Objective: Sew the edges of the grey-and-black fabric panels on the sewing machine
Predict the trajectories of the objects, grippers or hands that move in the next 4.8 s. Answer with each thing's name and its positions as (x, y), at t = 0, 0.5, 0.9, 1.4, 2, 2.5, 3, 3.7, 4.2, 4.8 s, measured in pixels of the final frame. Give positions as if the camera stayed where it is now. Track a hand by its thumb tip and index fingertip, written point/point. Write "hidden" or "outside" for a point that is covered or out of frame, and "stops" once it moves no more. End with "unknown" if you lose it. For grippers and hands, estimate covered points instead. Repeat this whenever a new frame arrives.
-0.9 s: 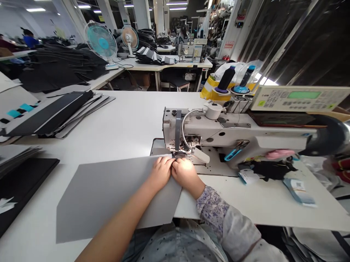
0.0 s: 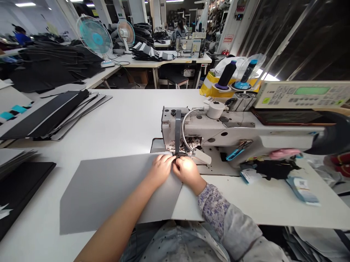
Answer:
grey fabric panel with cut corners: (120, 190) (132, 192) (131, 192) (121, 192) (121, 190) (130, 189) (132, 188) (119, 185) (122, 179) (127, 163)
black rectangular fabric panel: hidden outside outside (110, 186) (118, 179) (135, 175) (136, 174) (122, 170) (124, 164) (128, 150)
left hand: (171, 165)/(176, 158) (15, 207)/outside outside (127, 194)/(143, 183) (175, 189)/(173, 166) (75, 178)/(74, 179) (76, 172)/(78, 174) (166, 172)/(170, 161) (166, 164)/(173, 157) (163, 154)/(167, 154)
right hand: (175, 163)/(176, 167) (173, 168)/(180, 175) (173, 169)/(180, 175) (175, 164)/(178, 170) (171, 169)/(176, 174) (149, 218)/(141, 214) (150, 218)/(140, 214) (156, 204)/(151, 200) (175, 164)/(171, 163) (176, 161)/(173, 160)

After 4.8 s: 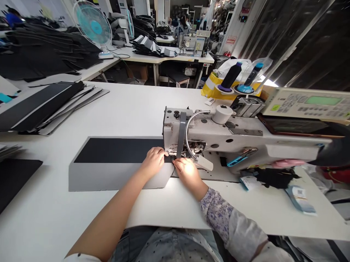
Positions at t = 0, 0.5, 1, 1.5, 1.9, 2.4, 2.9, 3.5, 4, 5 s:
grey fabric panel with cut corners: (124, 164) (125, 159) (116, 188) (114, 193) (115, 191) (117, 182) (123, 169) (118, 180) (144, 206) (145, 197)
black rectangular fabric panel: (125, 151) (125, 147) (112, 176) (112, 181) (113, 179) (115, 171) (120, 159) (113, 173) (128, 197) (130, 188)
left hand: (162, 156)/(166, 156) (164, 162)/(168, 158) (163, 169)/(165, 165) (166, 168)/(171, 161) (167, 167)/(172, 162) (160, 171)/(173, 169) (161, 156)/(170, 159) (160, 162)/(163, 156) (166, 169)/(169, 163) (166, 171)/(170, 164)
right hand: (175, 164)/(172, 162) (176, 162)/(175, 160) (174, 162)/(176, 163) (168, 174)/(164, 173) (169, 174)/(164, 172) (200, 158)/(194, 154) (199, 157)/(194, 153) (203, 156)/(199, 150) (204, 157)/(199, 151) (177, 163)/(173, 162)

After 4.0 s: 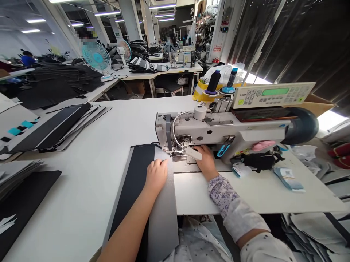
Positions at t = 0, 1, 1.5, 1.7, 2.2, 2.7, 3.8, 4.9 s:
grey fabric panel with cut corners: (149, 200) (149, 191) (148, 191) (148, 187) (148, 176) (148, 173) (150, 177) (147, 167)
black rectangular fabric panel: (134, 193) (136, 184) (136, 185) (136, 181) (137, 169) (139, 163) (139, 173) (136, 163)
white printed label: hidden hidden hidden hidden hidden (236, 167) (183, 163) hidden
left hand: (165, 166)/(168, 162) (166, 167)/(169, 162) (167, 164)/(171, 160) (166, 163)/(169, 159) (166, 159)/(168, 156) (167, 169)/(169, 163) (179, 165)/(180, 166) (164, 154)/(165, 157)
right hand: (198, 152)/(194, 148) (174, 160)/(171, 160) (178, 159)/(174, 157) unknown

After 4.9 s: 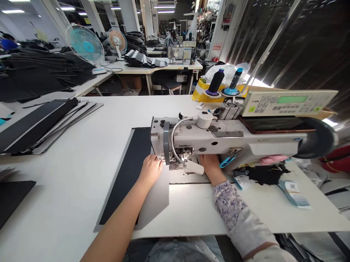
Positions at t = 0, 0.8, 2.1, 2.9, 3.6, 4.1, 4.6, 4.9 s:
grey fabric panel with cut corners: (140, 176) (142, 175) (142, 166) (147, 150) (139, 161) (125, 180) (127, 178) (128, 178)
black rectangular fabric panel: (127, 172) (131, 175) (132, 165) (137, 148) (127, 162) (119, 186) (121, 183) (123, 183)
small black fabric loop: hidden hidden hidden hidden (152, 135) (133, 146) stops
white printed label: hidden hidden hidden hidden (152, 144) (138, 156) stops
small black fabric loop: hidden (172, 184) hidden hidden (159, 154) (149, 152) stops
left hand: (161, 161)/(161, 165) (173, 182)/(174, 187) (162, 170)/(165, 168) (160, 164)/(161, 163) (158, 169)/(161, 166) (164, 175)/(168, 174) (165, 179)/(169, 173) (167, 196)/(170, 184)
right hand: (201, 150)/(199, 145) (175, 181)/(174, 176) (166, 189)/(167, 189) (168, 172)/(167, 166) (167, 174)/(168, 171) (168, 182)/(171, 189) (171, 184)/(176, 189) (174, 185)/(177, 190)

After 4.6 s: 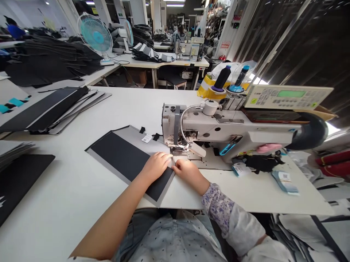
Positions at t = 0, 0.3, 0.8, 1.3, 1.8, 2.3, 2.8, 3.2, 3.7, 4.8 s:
grey fabric panel with cut corners: (136, 158) (136, 158) (136, 154) (139, 141) (137, 138) (121, 159) (117, 167) (120, 164) (121, 151) (126, 184)
black rectangular fabric panel: (130, 162) (131, 162) (131, 157) (135, 143) (133, 140) (119, 165) (116, 174) (119, 170) (120, 157) (136, 187)
small black fabric loop: (142, 130) (142, 133) (143, 127) (147, 115) (144, 114) (118, 135) (113, 139) (117, 137) (120, 127) (106, 181)
white printed label: (147, 138) (147, 140) (148, 135) (150, 123) (148, 121) (129, 140) (126, 143) (128, 141) (130, 130) (121, 171)
small black fabric loop: (156, 137) (155, 138) (156, 133) (158, 121) (156, 120) (137, 134) (133, 136) (135, 135) (137, 124) (123, 160)
left hand: (169, 162)/(172, 158) (170, 175)/(173, 166) (167, 167)/(174, 164) (163, 153)/(168, 152) (164, 149)/(167, 149) (161, 152)/(162, 150) (168, 156)/(172, 153) (165, 156)/(173, 154) (161, 146)/(164, 146) unknown
right hand: (174, 167)/(178, 171) (177, 168)/(179, 172) (173, 168)/(175, 170) (171, 158)/(172, 156) (173, 155)/(172, 153) (172, 155)/(175, 156) (172, 156)/(172, 159) (173, 174)/(176, 156) (165, 175)/(169, 155) (327, 240)/(322, 239)

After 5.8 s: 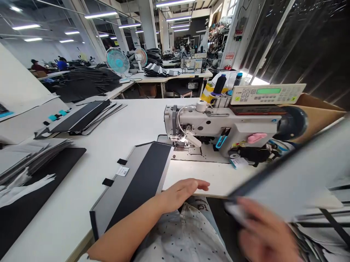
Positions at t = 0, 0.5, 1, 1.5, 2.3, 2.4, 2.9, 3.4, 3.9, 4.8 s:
grey fabric panel with cut corners: (134, 186) (127, 180) (129, 176) (131, 181) (140, 183) (141, 184) (141, 182) (144, 172) (149, 159) (155, 139)
black rectangular fabric panel: (144, 186) (140, 177) (143, 182) (143, 186) (150, 189) (150, 190) (152, 192) (153, 178) (156, 162) (160, 142)
light grey fabric piece with dark trim: (230, 213) (152, 188) (158, 183) (158, 187) (162, 193) (162, 193) (163, 193) (161, 189) (166, 176) (170, 149)
small black fabric loop: (108, 182) (110, 175) (112, 174) (114, 178) (117, 191) (118, 191) (120, 189) (126, 173) (133, 161) (144, 137)
white printed label: (122, 171) (124, 166) (126, 165) (127, 168) (131, 177) (132, 177) (133, 175) (137, 162) (142, 152) (151, 131)
small black fabric loop: (122, 162) (124, 156) (125, 156) (127, 159) (129, 167) (129, 167) (131, 166) (135, 154) (140, 145) (150, 126)
left hand: (193, 182)/(204, 184) (147, 184)/(146, 183) (169, 143)/(170, 144) (171, 144)/(171, 144) (172, 147)/(173, 146) (171, 151)/(175, 148) (169, 150)/(175, 148) (173, 155)/(174, 151) (172, 155)/(174, 150) (168, 155)/(173, 151)

